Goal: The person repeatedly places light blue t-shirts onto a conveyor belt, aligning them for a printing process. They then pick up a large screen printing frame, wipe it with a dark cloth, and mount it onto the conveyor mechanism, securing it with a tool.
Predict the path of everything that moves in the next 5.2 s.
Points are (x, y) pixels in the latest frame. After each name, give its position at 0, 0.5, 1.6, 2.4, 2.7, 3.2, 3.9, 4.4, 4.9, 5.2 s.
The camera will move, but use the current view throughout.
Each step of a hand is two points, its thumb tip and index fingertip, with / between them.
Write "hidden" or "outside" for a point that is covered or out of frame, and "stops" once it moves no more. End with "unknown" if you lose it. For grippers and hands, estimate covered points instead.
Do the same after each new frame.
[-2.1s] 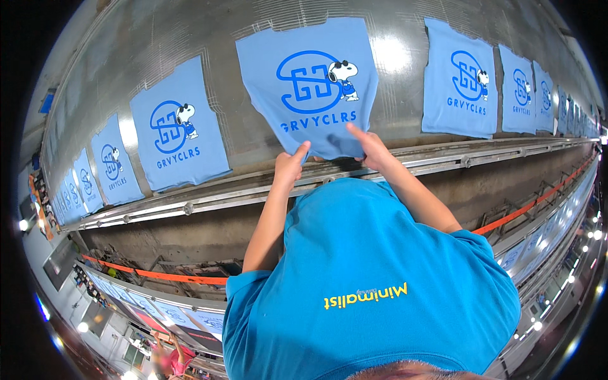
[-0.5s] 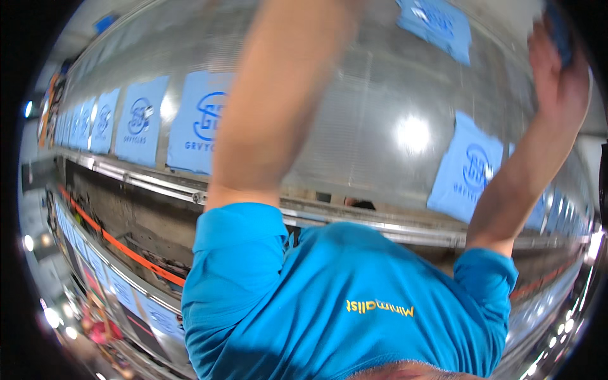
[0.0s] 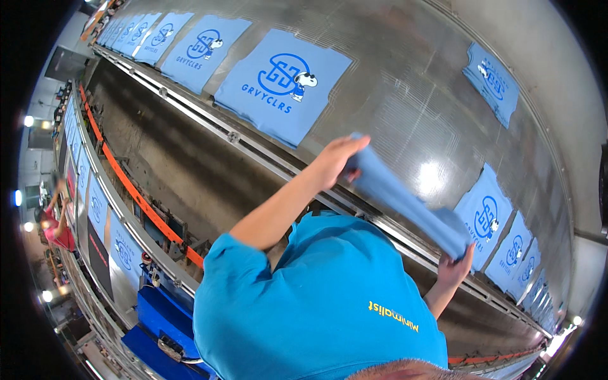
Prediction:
light blue printed t-shirt: (409, 198) (450, 134) (403, 151) stops
light blue printed t-shirt: (282, 84) (282, 84) (276, 80) (276, 74) (273, 69) (274, 68) outside (243, 97) (287, 57) (293, 91)
left hand: (368, 139)/(373, 149) (396, 100)/(395, 111) (237, 100)/(235, 110) (246, 114)/(242, 119) (242, 106)/(242, 111) (248, 107)/(249, 114) outside (215, 45)/(227, 47) (218, 49)/(222, 56) (222, 90)/(224, 94)
right hand: (475, 238)/(468, 230) (493, 224)/(488, 218) (291, 129)/(285, 137) (272, 118)/(272, 126) (270, 121)/(271, 122) (268, 111)/(267, 115) outside (320, 102)/(320, 103) (350, 130)/(352, 132) (309, 156)/(308, 159)

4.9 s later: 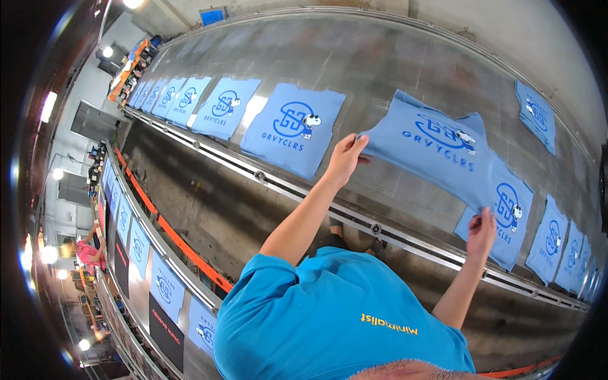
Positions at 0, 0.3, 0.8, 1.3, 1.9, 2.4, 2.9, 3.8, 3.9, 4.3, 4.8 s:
light blue printed t-shirt: (432, 147) (412, 170) (401, 158) stops
light blue printed t-shirt: (293, 126) (293, 126) (291, 128) (285, 109) (293, 121) (292, 122) (289, 113) (280, 142) (288, 141) (309, 76) (290, 116)
left hand: (364, 136)/(368, 144) (342, 172)/(343, 176) (250, 140)/(256, 147) (276, 135)/(274, 145) (267, 147)/(266, 155) (269, 154)/(268, 156) (272, 136)/(273, 141) (233, 110)/(241, 122) (244, 98)/(250, 108) (237, 69)/(247, 72) (247, 137)/(251, 141)
right hand: (486, 210)/(486, 210) (436, 229)/(434, 232) (333, 174)/(328, 181) (302, 145)/(301, 153) (323, 159)/(318, 167) (301, 162)/(302, 170) (288, 143)/(288, 145) (337, 145)/(349, 142) (354, 127)/(360, 129) (371, 100)/(371, 108) (224, 119)/(230, 123)

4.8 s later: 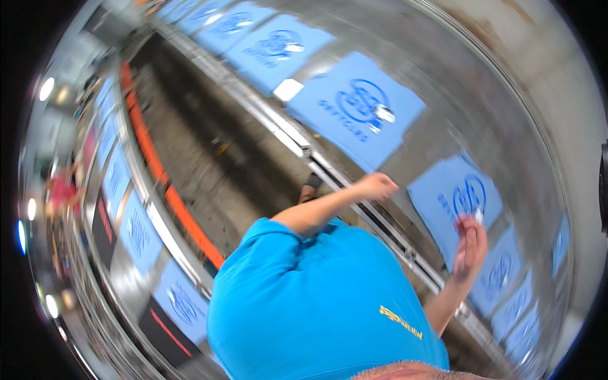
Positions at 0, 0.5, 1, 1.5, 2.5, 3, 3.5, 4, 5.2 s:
light blue printed t-shirt: (359, 109) (359, 109) (359, 109) (374, 114) (368, 113) (370, 105) (361, 103) (369, 87) (333, 107)
left hand: (396, 186)/(394, 189) (318, 128)/(320, 136) (295, 108)/(297, 113) (325, 112)/(324, 120) (328, 119)/(327, 124) (339, 125)/(335, 127) (321, 130)/(320, 135) (333, 109)/(329, 116) (320, 69)/(325, 83)
right hand: (472, 238)/(464, 235) (238, 146)/(241, 141) (318, 95)/(311, 98) (395, 177)/(390, 190) (389, 169)/(386, 169) (384, 166)/(380, 171) (356, 155)/(353, 161) (357, 136)/(355, 140) (448, 184)/(438, 180)

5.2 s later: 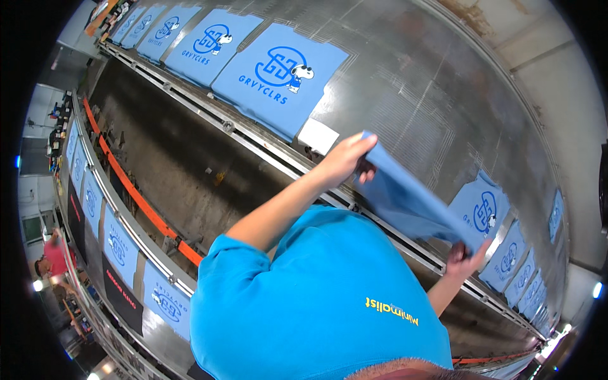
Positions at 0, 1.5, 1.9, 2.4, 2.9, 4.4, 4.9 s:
light blue printed t-shirt: (413, 201) (410, 138) stops
light blue printed t-shirt: (279, 78) (285, 80) (289, 81) (288, 64) (289, 75) outside (240, 81)
left hand: (377, 135)/(382, 150) (228, 80)/(228, 91) (236, 85)/(240, 98) (268, 83)/(265, 97) (246, 98)/(248, 111) outside (231, 24)/(244, 33)
right hand: (487, 234)/(477, 227) (334, 139)/(327, 144) (322, 138)/(315, 145) (310, 104)/(309, 112) (307, 114)/(302, 122) outside/(260, 7) (297, 51)/(287, 59)

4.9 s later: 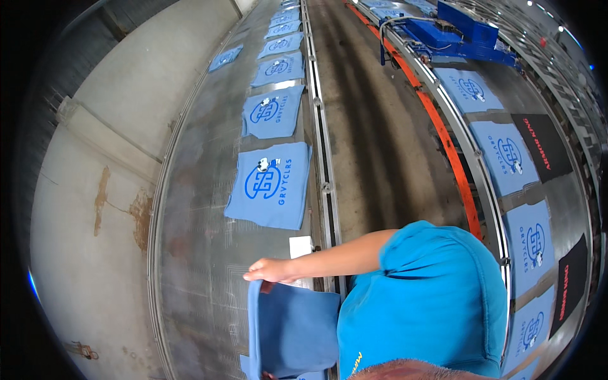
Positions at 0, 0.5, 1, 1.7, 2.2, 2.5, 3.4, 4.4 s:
light blue printed t-shirt: (290, 328) (250, 322) (270, 315) stops
left hand: (239, 352)/(245, 341) (273, 376)/(273, 370) (315, 377)/(318, 374) outside outside outside outside outside
right hand: (240, 278)/(250, 285) (264, 277)/(269, 278) (313, 287)/(316, 287) (318, 352)/(325, 353) (316, 370)/(316, 367) (312, 373)/(317, 372) outside outside/(231, 378)

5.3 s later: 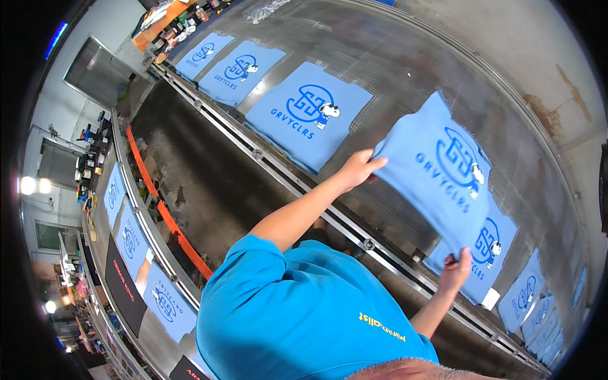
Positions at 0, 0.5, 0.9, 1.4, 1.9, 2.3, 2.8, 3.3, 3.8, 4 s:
light blue printed t-shirt: (442, 171) (417, 184) stops
light blue printed t-shirt: (309, 112) (309, 112) (309, 112) (309, 112) (312, 97) (312, 116) (313, 114) (312, 98) (324, 54) outside
left hand: (386, 160)/(383, 165) (267, 128)/(307, 120) (136, 61)/(160, 56) (253, 112)/(258, 126) (290, 122)/(284, 133) (262, 126)/(265, 127) (272, 133)/(270, 137) (280, 111)/(284, 116) (299, 9)/(298, 19) outside
right hand: (467, 249)/(462, 248) (372, 207)/(369, 211) (314, 176)/(315, 180) (335, 171)/(329, 176) (301, 129)/(297, 137) (315, 170)/(320, 165) (299, 158)/(299, 160) (296, 120)/(293, 123) (327, 16)/(320, 22) outside

